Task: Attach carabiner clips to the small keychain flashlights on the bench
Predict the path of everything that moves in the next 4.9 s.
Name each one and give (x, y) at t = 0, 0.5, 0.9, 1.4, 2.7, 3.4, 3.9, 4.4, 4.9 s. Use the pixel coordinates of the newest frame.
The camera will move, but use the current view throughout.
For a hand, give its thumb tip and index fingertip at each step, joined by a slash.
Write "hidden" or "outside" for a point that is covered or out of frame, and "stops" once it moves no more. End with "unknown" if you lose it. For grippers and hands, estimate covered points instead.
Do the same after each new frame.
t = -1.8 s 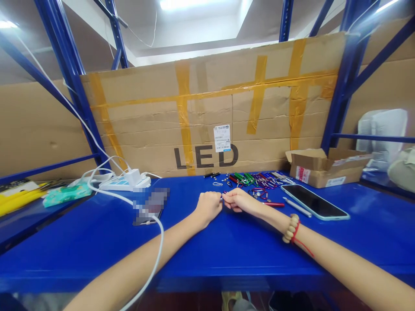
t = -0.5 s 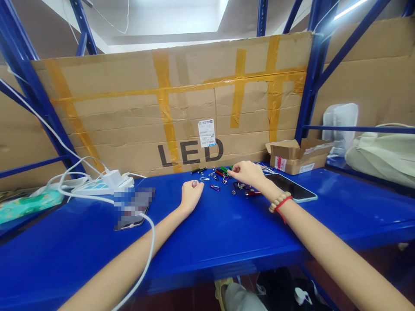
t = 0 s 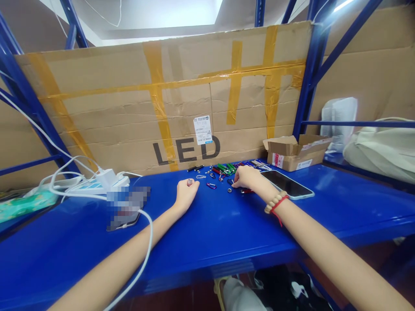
bunch of purple carabiner clips: (189, 183) (191, 183) (196, 191) (198, 194) (201, 193) (195, 186) (196, 190) (197, 191) (199, 192)
purple carabiner clip: (231, 182) (229, 183) (228, 182) (223, 182) (204, 192) (203, 188) (203, 187) (201, 188) (200, 190)
left hand: (196, 184)/(190, 189) (196, 184)/(190, 188) (196, 192)/(194, 199) (197, 195)/(197, 201) (201, 194)/(200, 198) (195, 188)/(198, 193) (196, 189)/(196, 196) (197, 190)/(197, 196) (199, 192)/(198, 196)
right hand: (234, 185)/(236, 182) (233, 183)/(231, 182) (232, 183)/(229, 182) (225, 184)/(228, 182) (205, 193)/(205, 194) (204, 189)/(202, 189) (205, 187)/(201, 187) (205, 186)/(200, 188) (206, 189)/(201, 189)

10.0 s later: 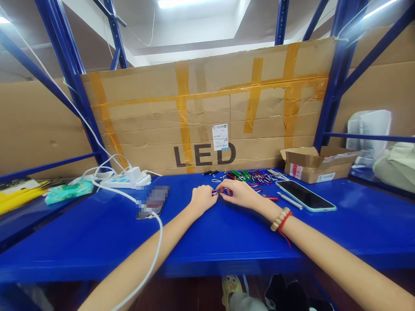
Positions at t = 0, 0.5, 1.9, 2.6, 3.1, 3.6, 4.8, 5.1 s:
bunch of purple carabiner clips: (214, 193) (214, 193) (211, 189) (219, 196) (219, 199) (218, 195) (208, 184) (208, 185)
purple carabiner clip: hidden hidden hidden hidden hidden hidden (254, 190) (245, 190)
left hand: (215, 193)/(212, 197) (215, 193)/(212, 197) (214, 189)/(214, 195) (221, 196)/(220, 202) (219, 200)/(221, 202) (218, 197)/(220, 203) (216, 183)/(209, 190) (216, 183)/(210, 190)
right hand: (223, 194)/(217, 192) (223, 194)/(217, 192) (221, 186)/(215, 183) (220, 193)/(223, 198) (216, 194)/(228, 206) (215, 188)/(224, 206) (256, 190)/(259, 190) (248, 189)/(249, 189)

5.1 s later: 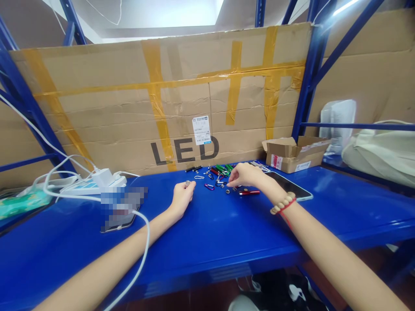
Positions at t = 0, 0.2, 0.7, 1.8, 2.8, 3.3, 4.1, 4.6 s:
bunch of purple carabiner clips: (187, 184) (187, 184) (188, 184) (193, 187) (200, 197) stops
purple carabiner clip: (228, 186) (225, 189) (213, 186) (207, 174) (203, 195) hidden hidden hidden
left hand: (196, 182)/(189, 190) (196, 182)/(189, 190) (197, 182)/(189, 190) (200, 186)/(192, 195) (206, 196)/(205, 204) (200, 195)/(203, 200) (195, 200)/(199, 204) (197, 199)/(199, 203)
right hand: (230, 185)/(232, 184) (230, 192)/(227, 190) (215, 191)/(212, 186) (207, 176)/(208, 174) (202, 196)/(207, 197) (196, 190)/(208, 201) (201, 195)/(207, 202) (194, 190)/(207, 203)

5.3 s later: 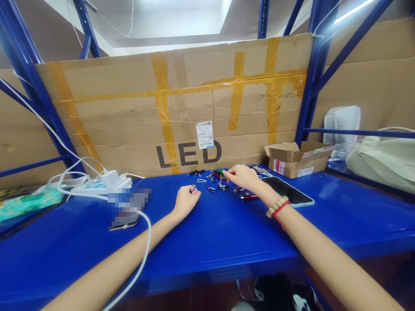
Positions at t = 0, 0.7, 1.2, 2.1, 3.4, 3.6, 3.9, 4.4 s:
bunch of purple carabiner clips: (193, 189) (192, 189) (194, 190) (201, 199) (197, 193) (191, 190) (188, 187) (187, 186)
purple carabiner clip: hidden (231, 191) (221, 186) (202, 197) hidden hidden hidden hidden
left hand: (195, 194)/(192, 196) (196, 194)/(191, 195) (198, 195)/(193, 197) (200, 201)/(202, 208) (195, 197)/(197, 203) (194, 195)/(189, 197) (193, 192)/(188, 194) (194, 188)/(187, 192)
right hand: (221, 173)/(229, 185) (232, 194)/(232, 193) (218, 186)/(223, 187) (202, 196)/(205, 198) (201, 180)/(209, 195) (220, 162)/(223, 173) (218, 177)/(221, 179) (217, 194)/(216, 194)

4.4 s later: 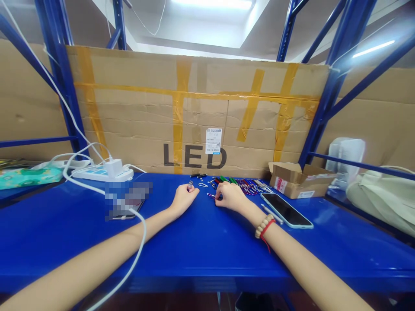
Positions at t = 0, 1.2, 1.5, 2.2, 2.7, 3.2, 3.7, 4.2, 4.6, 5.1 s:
bunch of purple carabiner clips: (190, 187) (194, 187) (195, 188) (195, 188) (194, 186) (198, 188) (198, 188) (198, 193) (196, 191) (197, 195)
purple carabiner clip: (212, 196) (204, 195) (203, 197) (204, 193) (204, 190) (207, 194) (209, 184) (202, 186) (201, 186) (205, 191)
left hand: (196, 190)/(189, 193) (204, 188)/(196, 191) (206, 187)/(199, 192) (205, 189)/(201, 193) (204, 188)/(196, 188) (205, 189)/(200, 192) (208, 188)/(198, 195) (209, 198)/(197, 202) (203, 195)/(195, 198) (199, 200)/(198, 195)
right hand: (218, 200)/(217, 200) (203, 196)/(201, 195) (203, 199)/(203, 197) (205, 196)/(200, 192) (206, 193)/(203, 188) (206, 198)/(209, 203) (210, 186)/(209, 191) (205, 191)/(200, 190) (207, 193)/(199, 185) (208, 188)/(204, 190)

